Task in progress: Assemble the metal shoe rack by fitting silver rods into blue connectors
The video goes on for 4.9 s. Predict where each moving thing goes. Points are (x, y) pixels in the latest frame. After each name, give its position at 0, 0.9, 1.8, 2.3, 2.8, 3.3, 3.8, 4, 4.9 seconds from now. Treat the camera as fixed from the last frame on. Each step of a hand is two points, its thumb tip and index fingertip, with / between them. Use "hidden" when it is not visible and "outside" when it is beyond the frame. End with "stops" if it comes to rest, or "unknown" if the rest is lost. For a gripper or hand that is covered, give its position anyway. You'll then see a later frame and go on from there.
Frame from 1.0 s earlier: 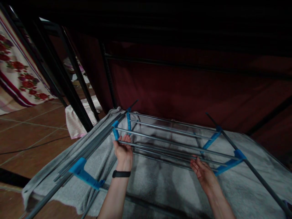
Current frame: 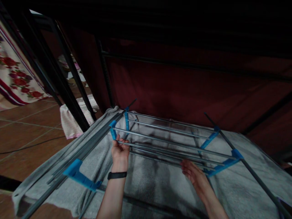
left hand: (114, 141)/(118, 137) (116, 139)/(119, 141) (119, 140)/(116, 134) (113, 139)/(113, 136) (114, 137)/(113, 135) (113, 135)/(113, 135) (114, 136)/(113, 135) stops
right hand: (187, 163)/(184, 162) (123, 145)/(120, 140) (117, 142)/(116, 139) (117, 142)/(116, 141) (116, 141)/(115, 140) (116, 140)/(116, 139) (113, 137)/(115, 139) (114, 137)/(115, 138) (117, 138)/(117, 139)

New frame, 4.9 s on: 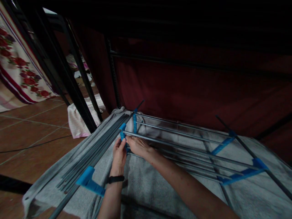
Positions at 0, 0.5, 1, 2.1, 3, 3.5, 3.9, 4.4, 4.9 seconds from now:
silver metal rod: (178, 156) (178, 155) (178, 156) (181, 156) (169, 151) (171, 152) (173, 153) stops
left hand: (125, 140)/(123, 137) (127, 143)/(124, 137) (127, 142)/(126, 137) (128, 143)/(126, 138) (147, 151)/(149, 139) (147, 153)/(148, 139) (147, 155)/(154, 143) (149, 155)/(157, 144) (150, 157)/(160, 146)
right hand: (127, 141)/(126, 142) (127, 143)/(127, 143) (128, 143)/(126, 143) (127, 142)/(127, 143) (160, 155)/(156, 144) (164, 157)/(160, 146) (175, 162)/(169, 149) (175, 162)/(169, 149) (177, 163)/(170, 150)

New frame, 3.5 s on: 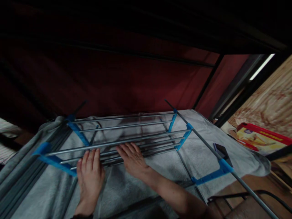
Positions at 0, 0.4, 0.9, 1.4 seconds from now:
left hand: (102, 164)/(98, 148) (104, 165)/(109, 148) (107, 164)/(113, 148) (109, 165)/(118, 148)
right hand: (123, 158)/(116, 148) (137, 156)/(128, 147) stops

